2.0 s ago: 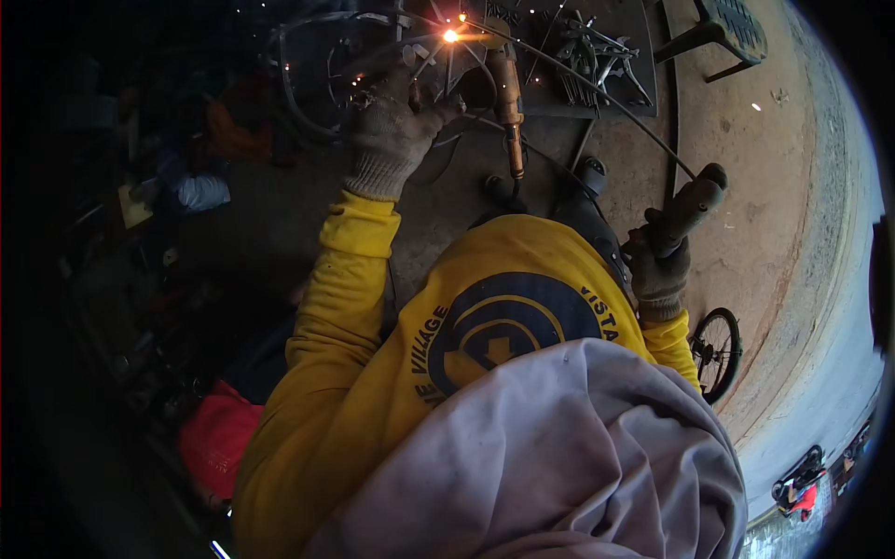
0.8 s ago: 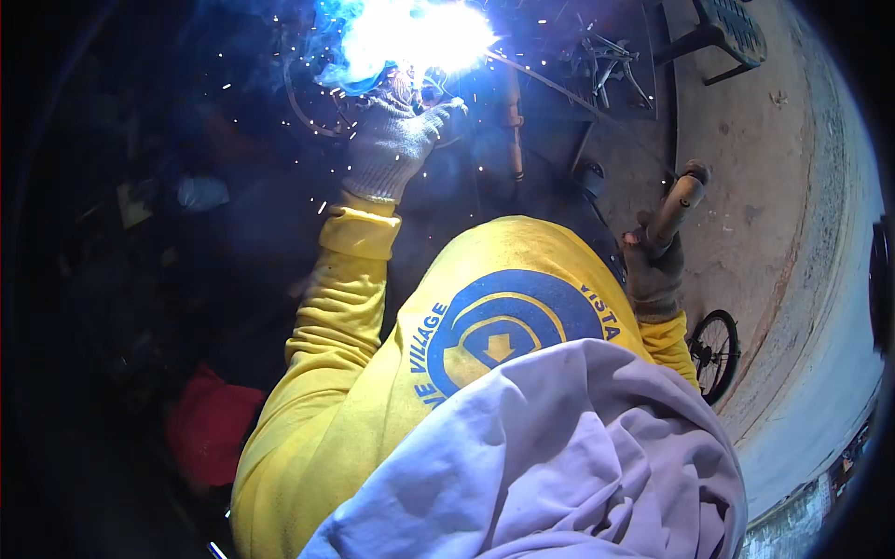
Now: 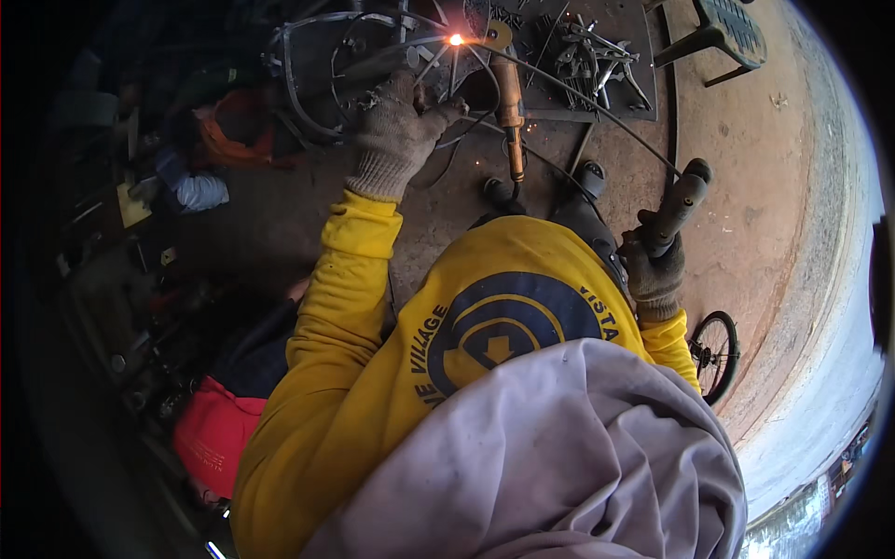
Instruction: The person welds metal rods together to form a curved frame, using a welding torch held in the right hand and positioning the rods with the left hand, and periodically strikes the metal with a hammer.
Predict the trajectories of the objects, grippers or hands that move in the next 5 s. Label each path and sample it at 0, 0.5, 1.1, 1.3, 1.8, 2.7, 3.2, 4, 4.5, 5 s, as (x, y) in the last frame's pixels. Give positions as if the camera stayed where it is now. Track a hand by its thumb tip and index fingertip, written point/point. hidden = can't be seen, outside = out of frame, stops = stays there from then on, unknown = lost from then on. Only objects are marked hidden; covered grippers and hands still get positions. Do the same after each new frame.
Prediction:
left hand: (464, 112)/(421, 103) (466, 103)/(449, 94) (465, 106)/(423, 72) (467, 108)/(422, 93) (442, 103)/(431, 81) (463, 107)/(422, 101) (446, 106)/(423, 86) (462, 104)/(434, 72) (466, 101)/(432, 66) (456, 98)/(423, 85)

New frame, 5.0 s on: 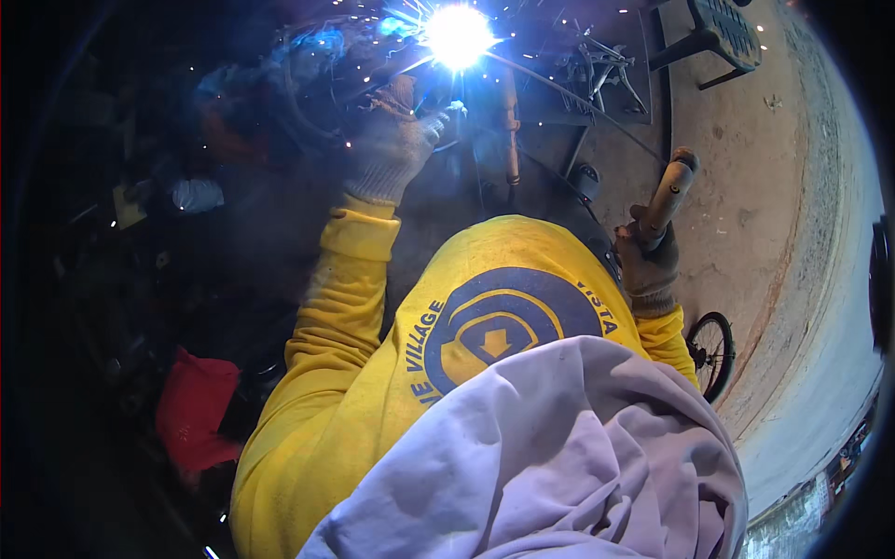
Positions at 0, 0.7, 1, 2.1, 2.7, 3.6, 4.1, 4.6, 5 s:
curved metal rod frame: (420, 73) (421, 71) (419, 73) (432, 61) (438, 54) (422, 179) (436, 252) (636, 130) (804, 90)
steel hammer: hidden hidden hidden outside outside outside outside (787, 121) hidden
left hand: (454, 109)/(422, 96) (467, 111)/(422, 93) (451, 108)/(423, 79) (464, 101)/(430, 63) (474, 89)/(438, 54) (435, 213)/(394, 214) (465, 266)/(423, 262) (638, 168)/(620, 136) (791, 49)/(784, 45)
right hand: (620, 229)/(633, 211) (621, 233)/(634, 212) (619, 230)/(633, 215) outside unknown

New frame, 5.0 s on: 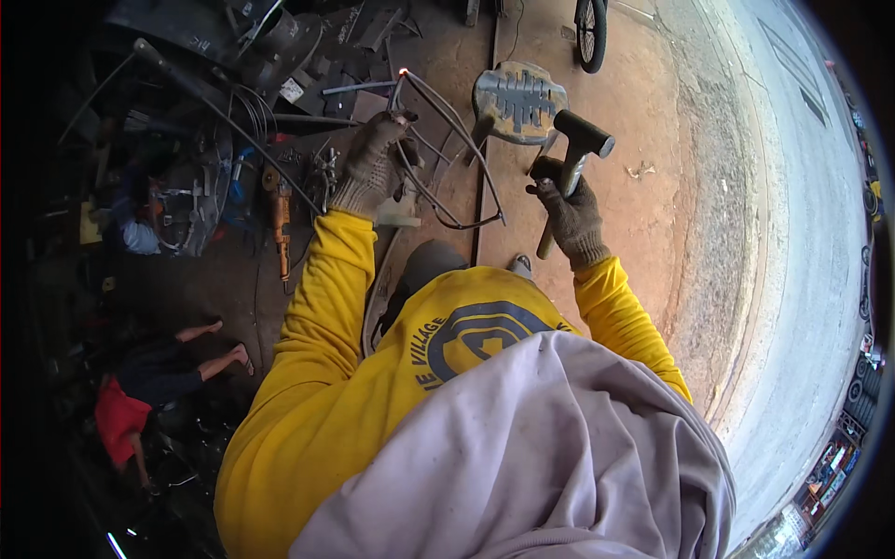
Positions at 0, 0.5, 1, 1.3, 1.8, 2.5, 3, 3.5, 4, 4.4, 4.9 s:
curved metal rod frame: (441, 151) (443, 89) (371, 1) (340, 1) outside outside outside outside stops
steel hammer: (575, 161) (531, 48) outside outside outside outside outside outside outside outside outside
left hand: (385, 123)/(400, 120) (403, 62)/(426, 69) (379, 0)/(361, 18) outside/(347, 7) outside outside outside outside/(305, 15) outside/(304, 15) outside/(307, 13) outside/(314, 9)
right hand: (542, 179)/(541, 161) (504, 87)/(491, 75) outside outside outside outside outside outside outside outside outside

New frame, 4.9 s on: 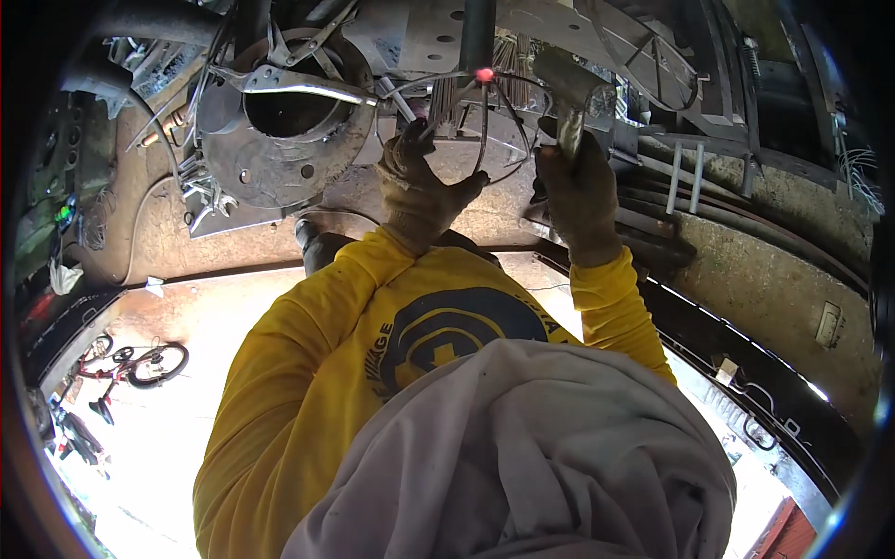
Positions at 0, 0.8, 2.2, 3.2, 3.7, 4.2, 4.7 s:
steel hammer: (573, 109) (574, 107) (563, 90) (533, 101) (555, 99) (535, 104) (528, 96)
left hand: (479, 178)/(422, 122) (450, 153)/(449, 152) (442, 152)/(448, 140) (440, 157)/(446, 138) (449, 160)/(453, 140) (453, 167)/(453, 149) (454, 174)/(397, 99)
right hand: (540, 149)/(547, 127) (553, 145)/(552, 132) (545, 145)/(550, 129) (536, 146)/(544, 140) (513, 143)/(538, 141) (493, 135)/(511, 122) (497, 138)/(510, 112)

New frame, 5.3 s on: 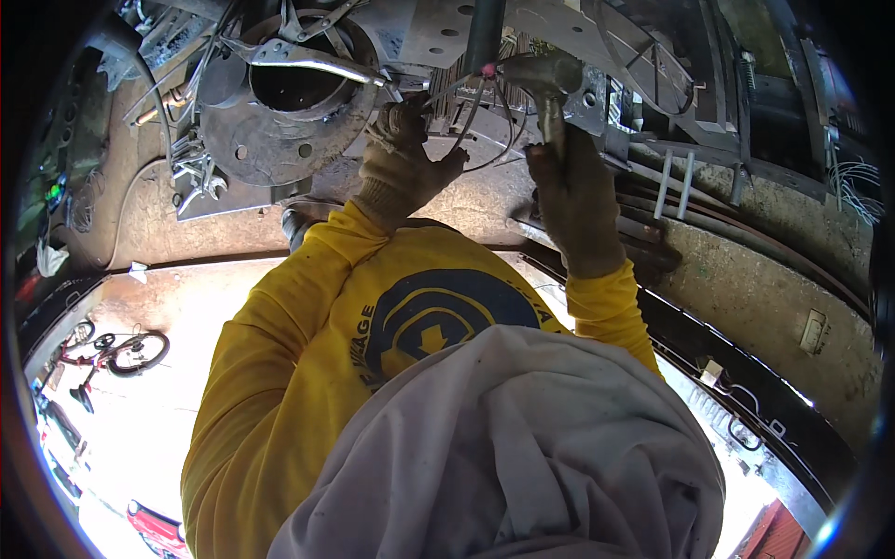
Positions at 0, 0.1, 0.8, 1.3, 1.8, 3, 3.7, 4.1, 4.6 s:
steel hammer: (547, 95) (537, 93) (565, 71) (547, 73) (574, 69) (546, 72) (542, 71) (524, 82) (533, 80)
left hand: (458, 154)/(430, 102) (461, 160)/(426, 100) (463, 162)/(416, 98) (456, 154)/(413, 83) (455, 152)/(416, 81) (453, 153)/(409, 94) stops
right hand: (530, 143)/(550, 132) (518, 146)/(540, 127) (542, 123)/(562, 112) (535, 124)/(549, 113) (548, 122)/(570, 116) (541, 118)/(565, 118) (524, 120)/(545, 111) stops

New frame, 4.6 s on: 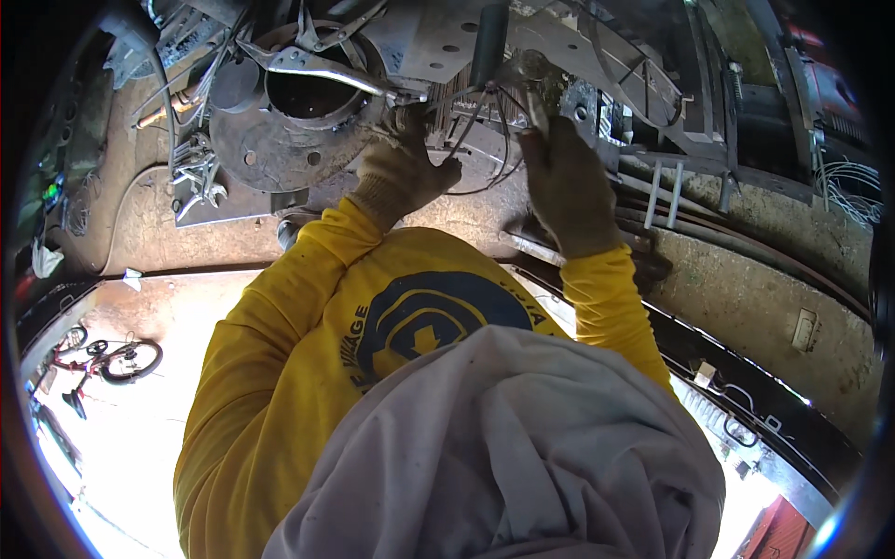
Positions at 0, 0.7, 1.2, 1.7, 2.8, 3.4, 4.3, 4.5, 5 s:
curved metal rod frame: (468, 130) (467, 127) (469, 125) (469, 130) (280, 106) (103, 245) (49, 253) (55, 236) (68, 205)
steel hammer: (534, 92) (528, 92) (528, 87) (521, 99) (584, 68) (328, 95) (320, 64) (327, 66) (293, 102)
left hand: (457, 160)/(415, 101) (459, 163)/(413, 103) (453, 157)/(410, 98) (454, 160)/(414, 98) (249, 209)/(169, 152) (129, 291)/(77, 290) unknown
right hand: (525, 132)/(543, 125) (516, 135)/(537, 135) (517, 128)/(540, 129) (515, 141)/(535, 139) (570, 116)/(539, 103) (339, 160)/(339, 137) (321, 120)/(336, 78) (333, 130)/(324, 93) (276, 142)/(318, 111)

